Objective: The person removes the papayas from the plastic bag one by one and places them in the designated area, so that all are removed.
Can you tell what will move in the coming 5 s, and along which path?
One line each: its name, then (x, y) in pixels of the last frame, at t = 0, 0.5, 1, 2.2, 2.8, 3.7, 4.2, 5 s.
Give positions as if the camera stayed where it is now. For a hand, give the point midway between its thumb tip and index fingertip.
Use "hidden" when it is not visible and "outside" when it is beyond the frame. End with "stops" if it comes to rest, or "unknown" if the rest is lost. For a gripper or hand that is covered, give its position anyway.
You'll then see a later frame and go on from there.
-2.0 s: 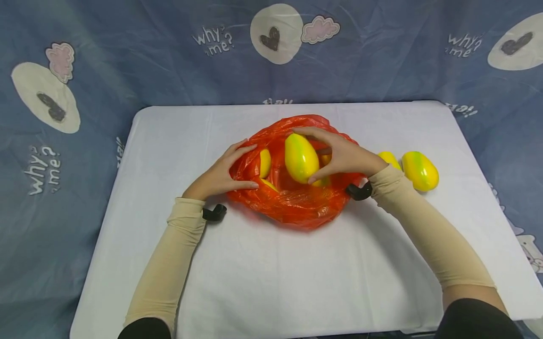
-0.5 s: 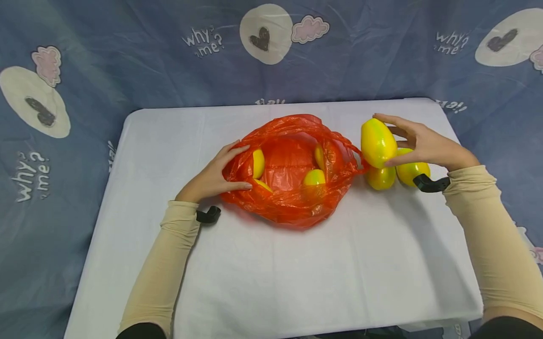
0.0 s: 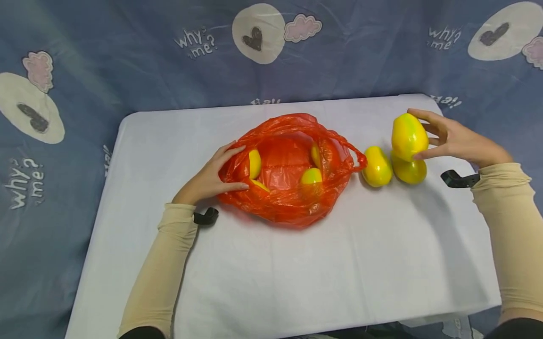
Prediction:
yellow-green papaya: (409, 137) (436, 141) (441, 155) (440, 162) stops
right hand: (401, 134) (423, 135) (429, 148) (421, 157) (418, 157) (419, 153) (429, 129) (380, 109)

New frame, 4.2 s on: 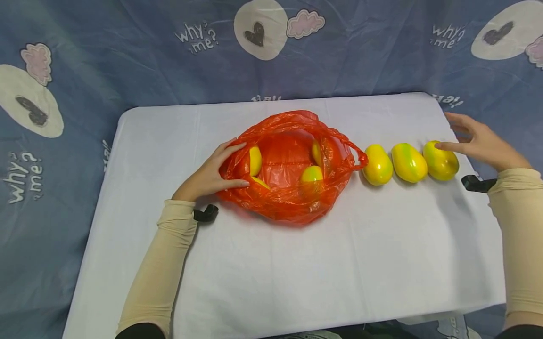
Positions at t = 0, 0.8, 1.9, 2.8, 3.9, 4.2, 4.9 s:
yellow-green papaya: (255, 161) (255, 161) (255, 161) (255, 161) (255, 157) (257, 155) (263, 153)
right hand: (431, 128) (383, 108) (273, 144) (252, 153) (242, 162) (244, 161) (251, 152)

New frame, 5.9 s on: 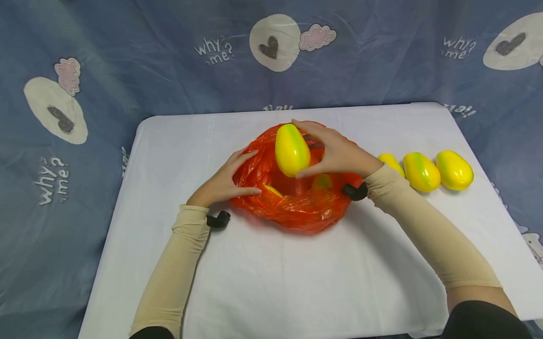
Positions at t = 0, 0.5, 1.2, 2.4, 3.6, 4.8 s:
yellow-green papaya: (292, 150) (315, 151) (360, 175) (399, 217) (404, 218) (403, 217)
right hand: (284, 149) (307, 149) (353, 174) (388, 216) (391, 219) (397, 218)

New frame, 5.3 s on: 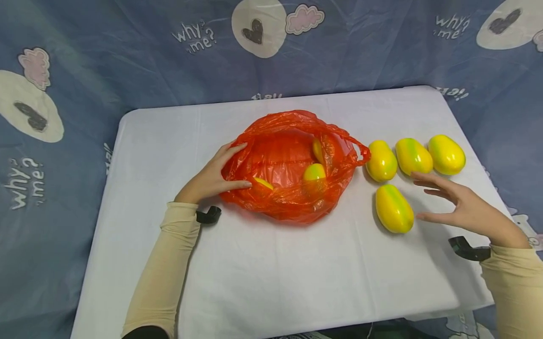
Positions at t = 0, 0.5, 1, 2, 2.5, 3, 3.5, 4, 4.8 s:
yellow-green papaya: (314, 179) (314, 179) (314, 179) (314, 179) (313, 192) (304, 180) (309, 190) (301, 180) (304, 174)
right hand: (406, 197) (392, 171) (341, 154) (296, 183) (298, 195) (285, 183) (297, 191) (293, 181) (286, 172)

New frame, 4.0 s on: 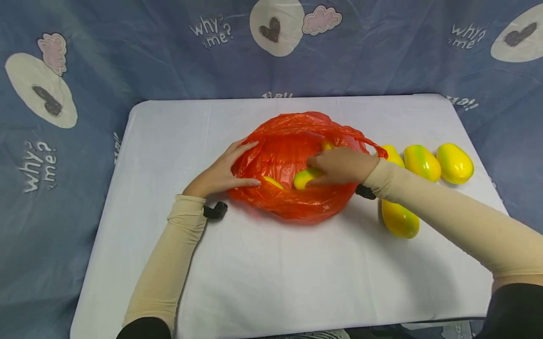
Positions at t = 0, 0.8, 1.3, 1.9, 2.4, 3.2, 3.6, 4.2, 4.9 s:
yellow-green papaya: (309, 180) (313, 174) (310, 177) (310, 175) (309, 167) (314, 152) (328, 155) (367, 162) (414, 175)
right hand: (302, 181) (295, 171) (297, 180) (297, 178) (297, 164) (306, 150) (321, 152) (363, 160) (410, 174)

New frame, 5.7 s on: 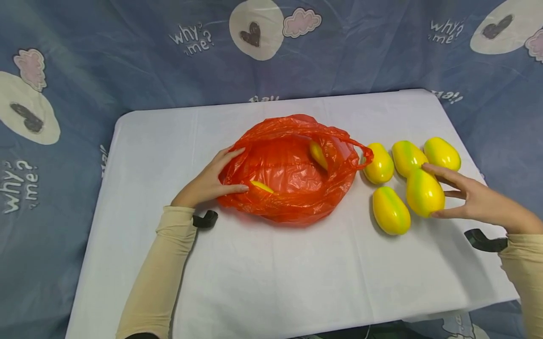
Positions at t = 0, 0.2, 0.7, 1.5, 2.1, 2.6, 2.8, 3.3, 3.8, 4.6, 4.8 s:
yellow-green papaya: (425, 193) (426, 198) (431, 208) (421, 208) (428, 204) (431, 205) (431, 205) (417, 211) stops
right hand: (416, 190) (417, 195) (418, 205) (413, 205) (415, 200) (418, 201) (420, 199) (424, 174) (381, 153) (283, 161) (268, 173)

